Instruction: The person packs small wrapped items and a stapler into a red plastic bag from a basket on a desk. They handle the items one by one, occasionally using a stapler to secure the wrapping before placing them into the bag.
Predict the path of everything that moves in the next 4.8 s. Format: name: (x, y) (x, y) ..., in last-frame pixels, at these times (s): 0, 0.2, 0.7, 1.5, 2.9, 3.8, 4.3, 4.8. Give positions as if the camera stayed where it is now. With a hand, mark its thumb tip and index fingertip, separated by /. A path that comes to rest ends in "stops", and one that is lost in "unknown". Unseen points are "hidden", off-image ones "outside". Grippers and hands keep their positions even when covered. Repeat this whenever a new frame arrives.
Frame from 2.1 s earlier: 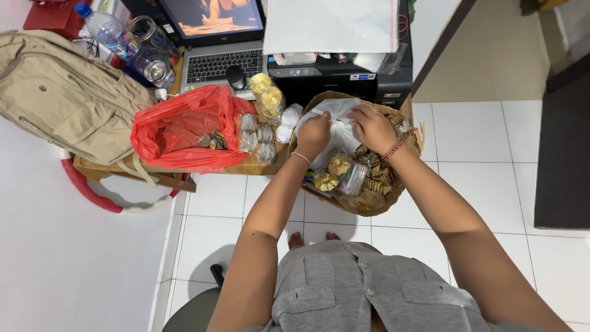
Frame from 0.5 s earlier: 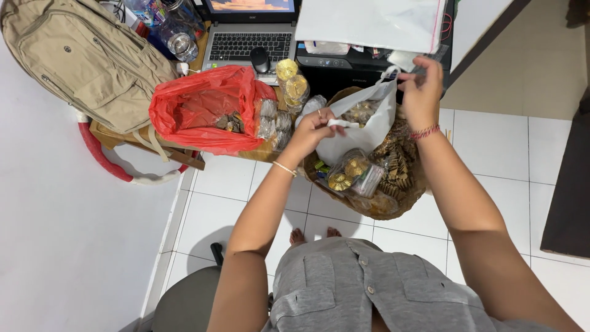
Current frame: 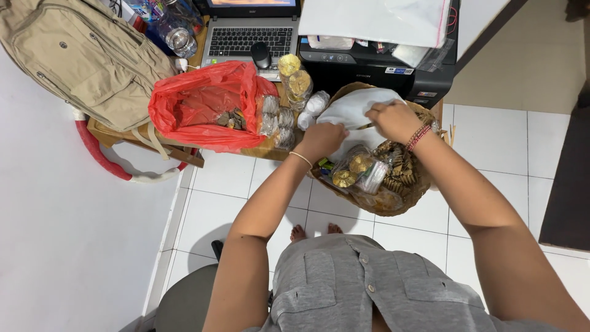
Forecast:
small green staple box: hidden hidden hidden hidden (322, 168) (321, 165) (300, 157) (286, 157)
left hand: (345, 135)/(338, 133) (346, 132)/(340, 131) (351, 135)/(346, 130) (335, 141)/(337, 131) (308, 167)/(314, 166) (317, 177)/(322, 152) (290, 161)/(298, 152) (274, 157)/(280, 157)
right hand: (374, 122)/(369, 118) (381, 125)/(377, 106) (373, 133)/(372, 108) (357, 163)/(358, 156) (332, 179)/(331, 172) (325, 161)/(329, 153) (309, 155)/(311, 145) (292, 148)/(298, 143)

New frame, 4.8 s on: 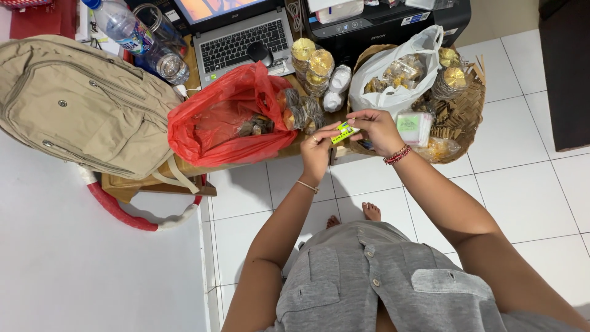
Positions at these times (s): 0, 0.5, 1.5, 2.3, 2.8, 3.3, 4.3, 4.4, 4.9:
small green staple box: (344, 132) (337, 127) (328, 118) (322, 127) (325, 126) (321, 129) (343, 111) (350, 103) outside
left hand: (332, 136)/(343, 132) (326, 122)/(329, 117) (328, 124)/(319, 108) (328, 132)/(317, 126) (326, 134)/(316, 128) (326, 133)/(316, 128) (339, 118)/(329, 110) (346, 109)/(336, 102) (349, 73)/(335, 72)
right hand: (346, 121)/(347, 116) (350, 124)/(342, 119) (354, 109)/(347, 105) (332, 124)/(338, 123) (337, 118)/(340, 117) (332, 120)/(332, 120) (372, 91)/(368, 94) (370, 86)/(368, 90) outside

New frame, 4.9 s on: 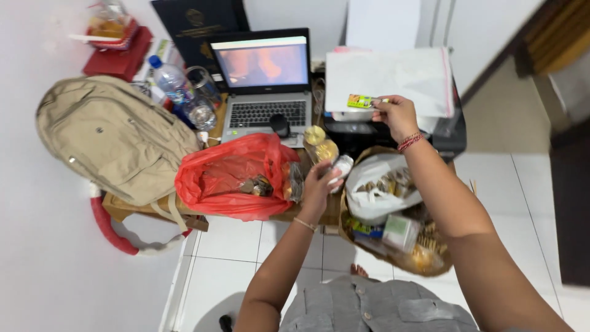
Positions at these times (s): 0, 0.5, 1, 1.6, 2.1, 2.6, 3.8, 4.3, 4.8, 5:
small green staple box: (362, 101) (353, 91) stops
blue stapler: (371, 232) (371, 232) (371, 232) (360, 229) (367, 220) (367, 214) (414, 211) (399, 213) (372, 202) (350, 194)
left hand: (338, 168)/(329, 162) (336, 182)/(328, 172) (347, 220)/(347, 216) (341, 220)/(342, 215) (347, 219)/(346, 212) (358, 214)/(355, 204) (367, 230)/(372, 227) (382, 206)/(380, 197) (355, 202)/(352, 191) (318, 190)/(321, 183)
right hand: (374, 102)/(376, 100) (390, 96)/(389, 97) (374, 232)/(371, 227) (371, 236)/(370, 229) (372, 232)/(373, 220) (372, 229)/(375, 218) (432, 199)/(432, 192) (410, 202)/(411, 194) (413, 194)/(408, 186) (397, 199)/(395, 196)

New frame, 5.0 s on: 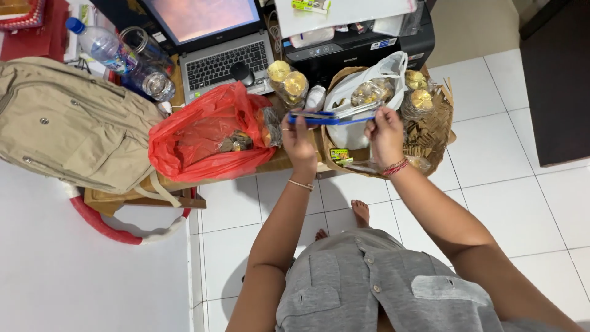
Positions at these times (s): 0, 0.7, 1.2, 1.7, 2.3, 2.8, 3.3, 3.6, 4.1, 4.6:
blue stapler: (332, 117) (284, 142) (287, 138) (281, 142) (279, 140) (306, 136) (341, 142) (379, 144) (425, 118) (385, 92)
left hand: (299, 117)/(300, 111) (257, 129)/(275, 128) (265, 127)/(277, 121) (260, 130)/(273, 124) (256, 133)/(268, 126) (313, 143)/(301, 132) (345, 153)/(336, 137) (361, 155)/(354, 138) (388, 121)/(383, 107) (370, 121)/(366, 113)
right hand: (380, 112)/(378, 109) (339, 161)/(332, 153) (313, 145)/(309, 133) (304, 149)/(297, 154) (311, 155)/(306, 145) (316, 139)/(319, 116) (334, 126)/(332, 127) (374, 126)/(368, 127) (418, 102)/(415, 107) (385, 107)/(382, 72)

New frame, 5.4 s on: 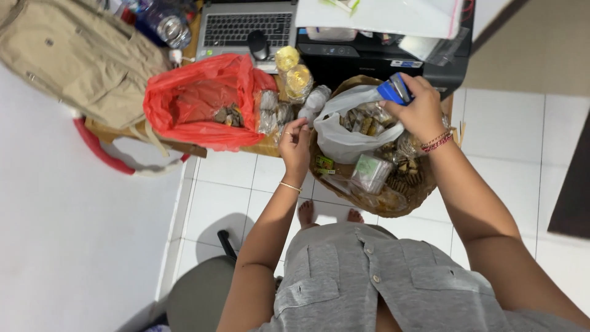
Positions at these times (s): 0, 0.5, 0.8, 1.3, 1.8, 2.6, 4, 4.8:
blue stapler: (395, 90) (356, 121) (368, 118) (362, 119) stops
clear bag of gold ornaments: (410, 143) (410, 143) (421, 126) (432, 144) (412, 148) (381, 153) (361, 176) (332, 149)
left hand: (303, 126)/(305, 119) (345, 117)/(352, 112) (361, 124)/(370, 121) (409, 133)/(418, 115) (402, 145)/(407, 141) (372, 149)/(375, 146) (350, 131)/(338, 163) (323, 118)/(319, 131)
right hand: (383, 104)/(399, 76) (358, 126)/(355, 101) (398, 136)/(432, 122) (439, 156)/(440, 130) (424, 159)/(417, 137) (394, 156)/(383, 137) (350, 163)/(352, 163) (333, 134)/(335, 133)

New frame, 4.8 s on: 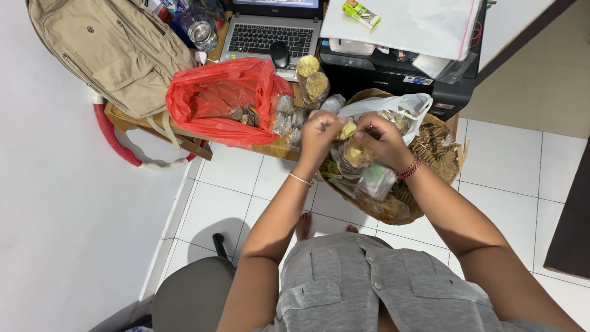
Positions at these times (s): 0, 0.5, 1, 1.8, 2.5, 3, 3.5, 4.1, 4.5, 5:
clear bag of gold ornaments: (351, 148) (325, 135) (300, 131) (295, 128) (285, 127) (295, 134) (295, 136) (294, 135) (291, 131) (287, 134)
left hand: (344, 119)/(339, 131) (321, 128)/(310, 118) (286, 117)/(288, 125) (302, 112)/(286, 115) (289, 110)/(273, 112) (293, 120)/(286, 111) (290, 121)/(287, 112) (280, 119)/(284, 111) (273, 113)/(276, 111) (269, 113)/(271, 113)
right hand: (352, 135)/(355, 134) (325, 129)/(327, 130) (303, 135)/(306, 139) (299, 136)/(304, 134) (296, 139)/(299, 137) (302, 122)/(307, 113) (305, 118)/(305, 118) (315, 114)/(315, 113) (312, 111)/(313, 111) (310, 117)/(310, 117)

